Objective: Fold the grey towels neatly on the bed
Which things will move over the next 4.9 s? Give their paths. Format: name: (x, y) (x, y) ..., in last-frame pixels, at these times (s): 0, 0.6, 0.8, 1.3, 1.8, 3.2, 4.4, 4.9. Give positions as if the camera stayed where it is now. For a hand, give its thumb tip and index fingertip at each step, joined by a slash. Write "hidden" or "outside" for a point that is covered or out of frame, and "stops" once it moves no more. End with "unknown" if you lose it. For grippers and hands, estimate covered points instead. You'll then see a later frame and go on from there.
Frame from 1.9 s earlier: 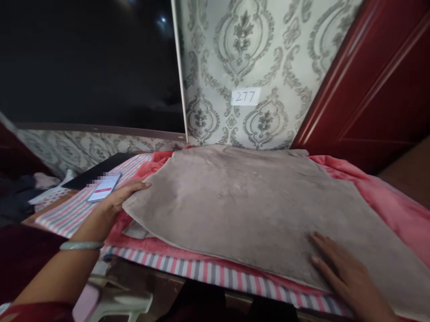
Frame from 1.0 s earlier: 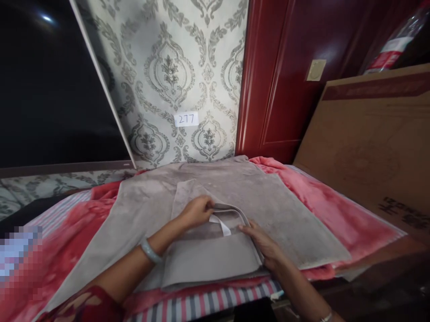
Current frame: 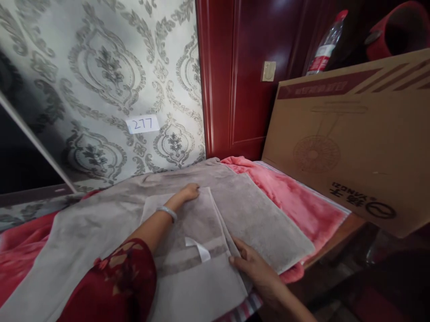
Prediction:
grey towel with pale stripe: (218, 237) (219, 232) (220, 235) (212, 238) (215, 240) (206, 241) (195, 250) (206, 246)
left hand: (206, 183)/(205, 180) (195, 186)/(195, 188) (195, 189)/(194, 191) (168, 195)/(167, 199) (159, 196)/(158, 199) (144, 266)/(138, 245) (136, 320)/(145, 287) unknown
right hand: (229, 259)/(215, 237) (230, 255)/(219, 224) (234, 251)/(226, 221) (238, 255)/(243, 259) (236, 256)/(243, 260) (214, 222)/(211, 212) (151, 205)/(151, 204) (164, 207)/(168, 198)

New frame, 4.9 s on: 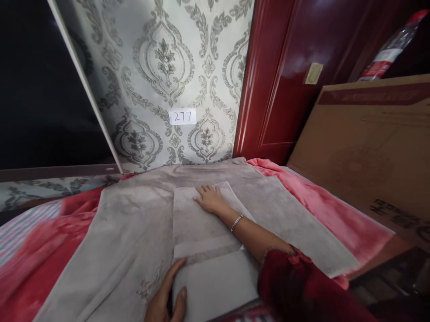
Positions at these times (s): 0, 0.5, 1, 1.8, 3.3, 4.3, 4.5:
grey towel with pale stripe: (235, 240) (241, 232) (241, 234) (248, 234) (243, 229) (242, 223) (243, 224)
right hand: (195, 196)/(197, 189) (230, 190)/(231, 186) (234, 193)/(233, 184) (264, 237)/(259, 232) (282, 242)/(276, 222) (316, 216)/(318, 218) (317, 217)/(315, 215)

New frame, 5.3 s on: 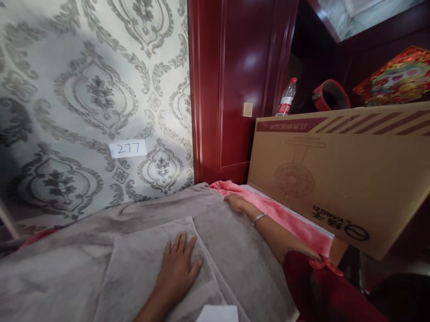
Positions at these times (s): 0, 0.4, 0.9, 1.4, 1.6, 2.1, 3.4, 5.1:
grey towel with pale stripe: (205, 259) (204, 259) (208, 263) (210, 282) (197, 296) (180, 310) (170, 313) (175, 299)
left hand: (198, 260)/(195, 239) (198, 261)/(195, 240) (198, 259)/(195, 239) (204, 266)/(201, 241) (182, 233)/(187, 236) (156, 247)/(158, 245) (172, 254)/(171, 231) (151, 236)/(152, 236)

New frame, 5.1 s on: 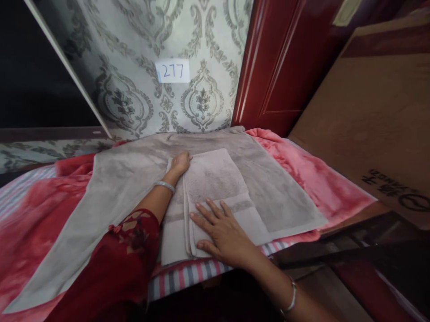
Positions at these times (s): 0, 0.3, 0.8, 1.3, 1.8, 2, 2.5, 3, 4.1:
grey towel with pale stripe: (210, 195) (212, 195) (209, 197) (208, 196) (211, 196) (211, 197) (212, 199) (212, 200) (195, 198)
left hand: (190, 157)/(190, 158) (205, 161)/(204, 150) (218, 171)/(217, 160) (215, 174)/(214, 161) (200, 220)/(210, 202) (196, 217)/(207, 204) (158, 231)/(195, 224) (182, 252)/(202, 235) (162, 143)/(171, 143)
right hand: (197, 247)/(190, 216) (193, 246)/(190, 215) (230, 226)/(225, 202) (229, 225)/(226, 201) (228, 224)/(225, 202) (231, 224)/(227, 203) (252, 213)/(247, 197) (251, 221)/(248, 190) unknown

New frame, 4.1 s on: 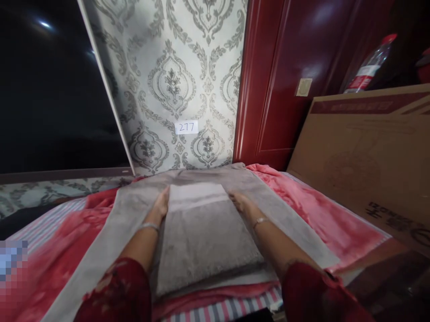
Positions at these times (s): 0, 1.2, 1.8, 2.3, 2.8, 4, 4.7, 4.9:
left hand: (178, 179)/(185, 179) (183, 192)/(185, 192) (183, 189)/(182, 192) (183, 192)/(179, 191) (181, 200)/(176, 193) (215, 251)/(216, 226) (214, 254)/(216, 226) (211, 230)/(212, 207)

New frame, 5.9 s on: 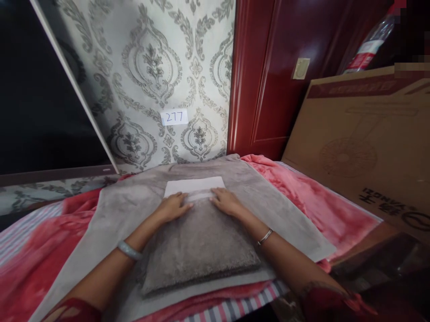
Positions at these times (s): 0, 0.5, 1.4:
right hand: (208, 198)/(210, 189) (206, 194)/(207, 186) (222, 185)/(221, 182)

